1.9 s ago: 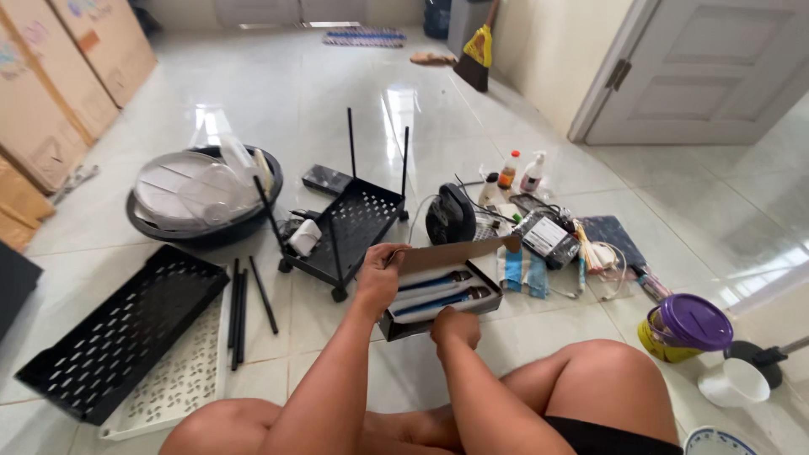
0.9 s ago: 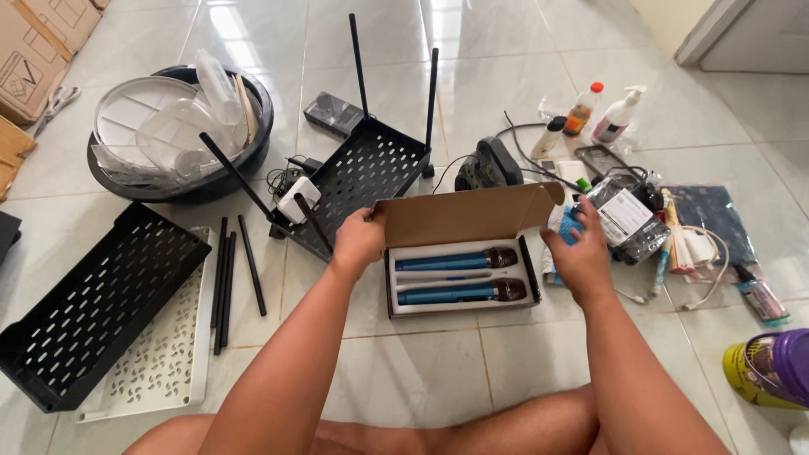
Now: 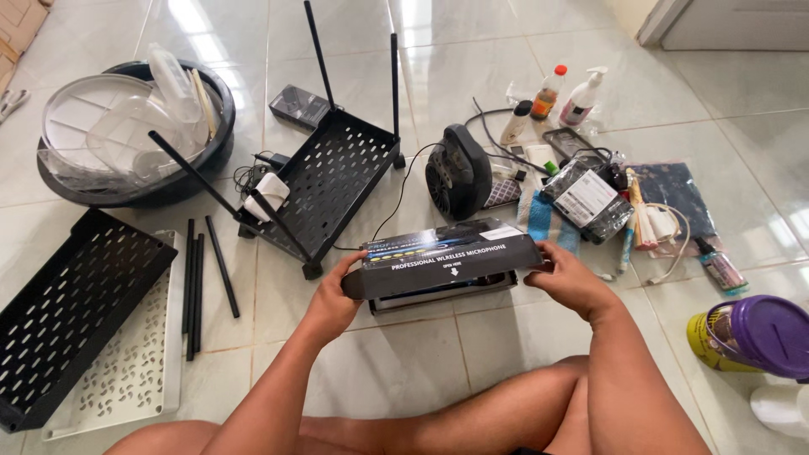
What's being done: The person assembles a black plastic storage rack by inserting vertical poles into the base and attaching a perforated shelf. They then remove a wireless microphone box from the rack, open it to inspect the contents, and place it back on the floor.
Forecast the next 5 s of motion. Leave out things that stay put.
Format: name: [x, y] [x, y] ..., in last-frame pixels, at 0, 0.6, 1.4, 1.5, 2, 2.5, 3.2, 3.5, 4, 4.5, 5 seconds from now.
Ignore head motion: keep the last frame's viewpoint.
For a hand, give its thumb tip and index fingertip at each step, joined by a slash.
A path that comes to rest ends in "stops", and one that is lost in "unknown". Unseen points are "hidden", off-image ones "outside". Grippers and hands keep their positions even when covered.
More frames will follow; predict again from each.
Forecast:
black wireless microphone box: [445, 265] [437, 264] [434, 250] [433, 254] [431, 265] [433, 265] [435, 267] [437, 267] [437, 268] [444, 254] [443, 249]
left hand: [368, 285]/[369, 248] [343, 301]/[359, 258] [359, 219]/[366, 212] [358, 227]/[366, 216] [345, 276]/[358, 234] [349, 279]/[359, 238] [372, 293]/[363, 249] [377, 277]/[352, 249] [386, 261]/[360, 223] [383, 220]/[369, 216] [383, 216]/[370, 216]
right hand: [527, 269]/[524, 247] [526, 261]/[518, 253] [522, 216]/[512, 219] [524, 218]/[511, 223] [501, 258]/[499, 246] [498, 261]/[505, 243] [496, 259]/[516, 241] [503, 255]/[499, 269] [509, 260]/[510, 285] [525, 258]/[520, 241] [522, 233]/[518, 226]

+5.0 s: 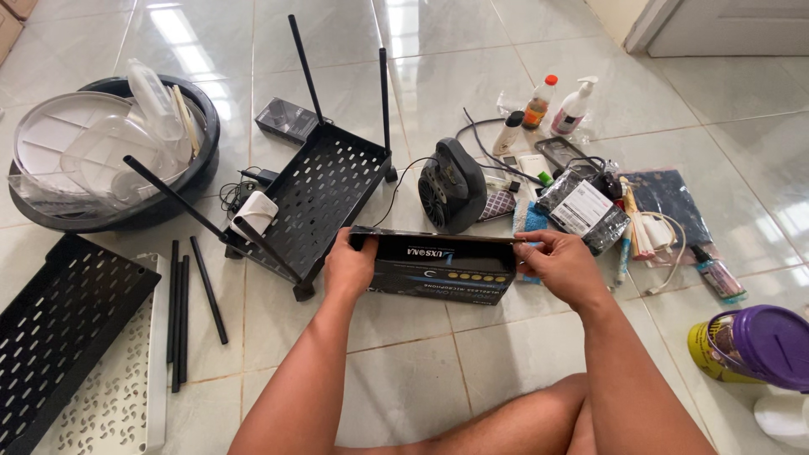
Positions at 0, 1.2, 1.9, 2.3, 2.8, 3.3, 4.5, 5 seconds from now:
black wireless microphone box: [436, 267] [422, 258] [425, 257] [424, 251] [432, 247] [430, 249] [429, 258] [426, 286]
left hand: [373, 234]/[358, 233] [353, 223]/[346, 221] [351, 205]/[351, 203] [352, 194]/[353, 192] [352, 185]/[355, 181] [354, 199]/[351, 200] [347, 209]/[345, 220] [350, 251]/[349, 267]
right hand: [518, 249]/[513, 241] [486, 247]/[485, 226] [484, 242]/[482, 223] [483, 239]/[482, 223] [484, 238]/[483, 223] [475, 252]/[482, 223] [477, 262]/[475, 227] [466, 336]/[457, 266]

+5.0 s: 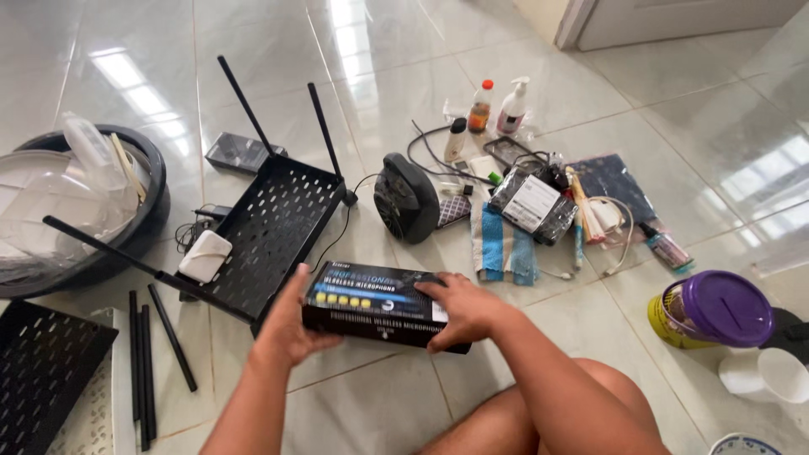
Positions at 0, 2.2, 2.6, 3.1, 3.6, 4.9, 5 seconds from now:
black wireless microphone box: [383, 305] hidden hidden hidden [587, 180] stops
black wheeled rack base with poles: [265, 236] [211, 223] [179, 235] [179, 231] [216, 237] [244, 240] [242, 246]
small white box: [204, 255] [204, 255] [204, 255] [206, 232] [328, 243] hidden hidden
left hand: [311, 279]/[314, 295] [226, 292]/[193, 310] [163, 299]/[162, 309] [154, 307]/[115, 339] [239, 239]/[246, 238] [271, 279]/[275, 279] [274, 284]/[275, 284]
right hand: [432, 350]/[419, 281] [464, 170]/[479, 178] [181, 237]/[171, 208] [183, 244]/[190, 228] [327, 252]/[321, 245] [532, 233]/[543, 236] [522, 220]/[525, 230]

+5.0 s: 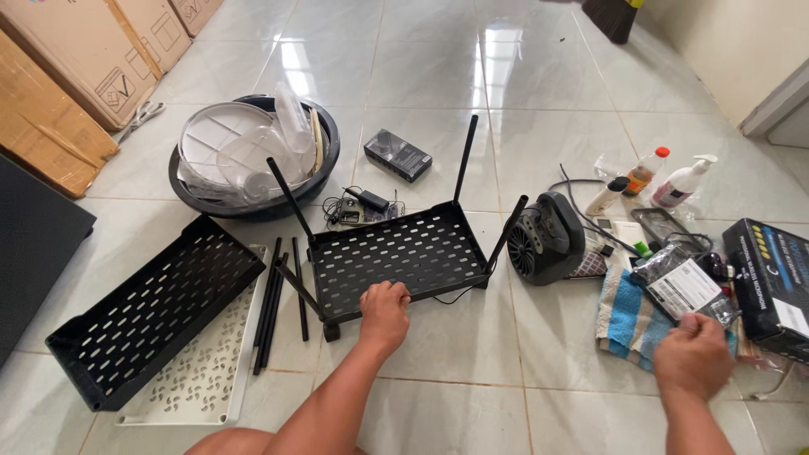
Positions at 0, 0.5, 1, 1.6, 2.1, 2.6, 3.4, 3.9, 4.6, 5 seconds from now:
black wheeled rack base with poles: [397, 259] [379, 262] [373, 267] [365, 270] [378, 274] stops
thin black fan USB cable: [455, 298] [455, 298] [492, 330] [542, 371] [587, 433] stops
left hand: [408, 299]/[408, 300] [376, 306]/[378, 300] [372, 304]/[375, 302] [418, 313]/[408, 322] [470, 323]/[470, 304] [519, 297]/[515, 288] unknown
right hand: [689, 317]/[687, 328] [492, 340]/[507, 333] [508, 306]/[505, 310] [538, 323]/[553, 343] [503, 330]/[505, 332] [528, 304]/[538, 278] unknown

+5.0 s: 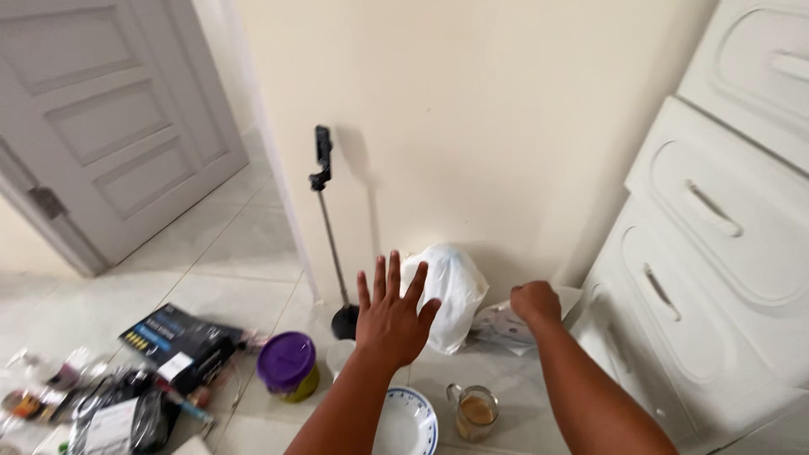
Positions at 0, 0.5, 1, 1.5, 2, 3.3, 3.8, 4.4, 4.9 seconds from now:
translucent plastic zip pouch: [516, 321] [477, 280] outside outside outside outside outside outside outside
left hand: [435, 302]/[419, 265] [402, 287]/[385, 245] outside outside outside outside outside outside outside
right hand: [515, 287]/[523, 294] [492, 214]/[494, 223] outside outside outside outside outside outside outside

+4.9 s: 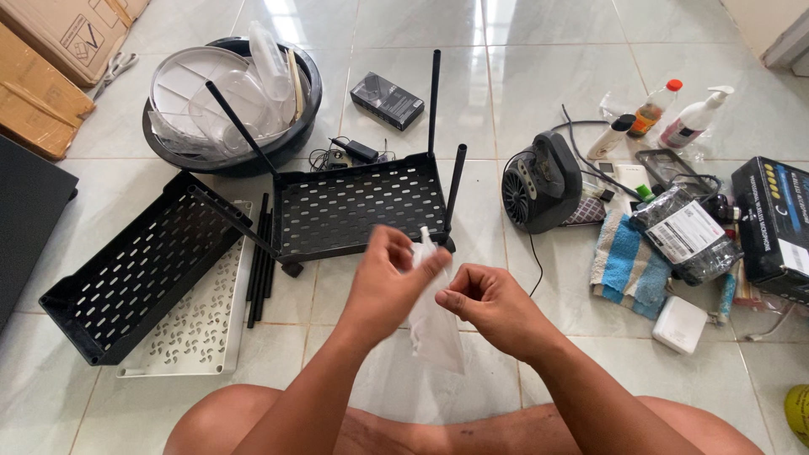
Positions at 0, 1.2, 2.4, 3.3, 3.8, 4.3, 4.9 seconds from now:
translucent plastic zip pouch: [434, 310] [462, 292] [455, 306] outside hidden outside outside
red toothbrush: hidden [461, 315] [488, 248] [488, 268] stops
left hand: [440, 261]/[413, 250] [464, 305]/[460, 295] [434, 261]/[433, 267] outside/[801, 286] unknown
right hand: [436, 294]/[452, 306] [469, 326]/[468, 316] [519, 331]/[512, 272] outside unknown

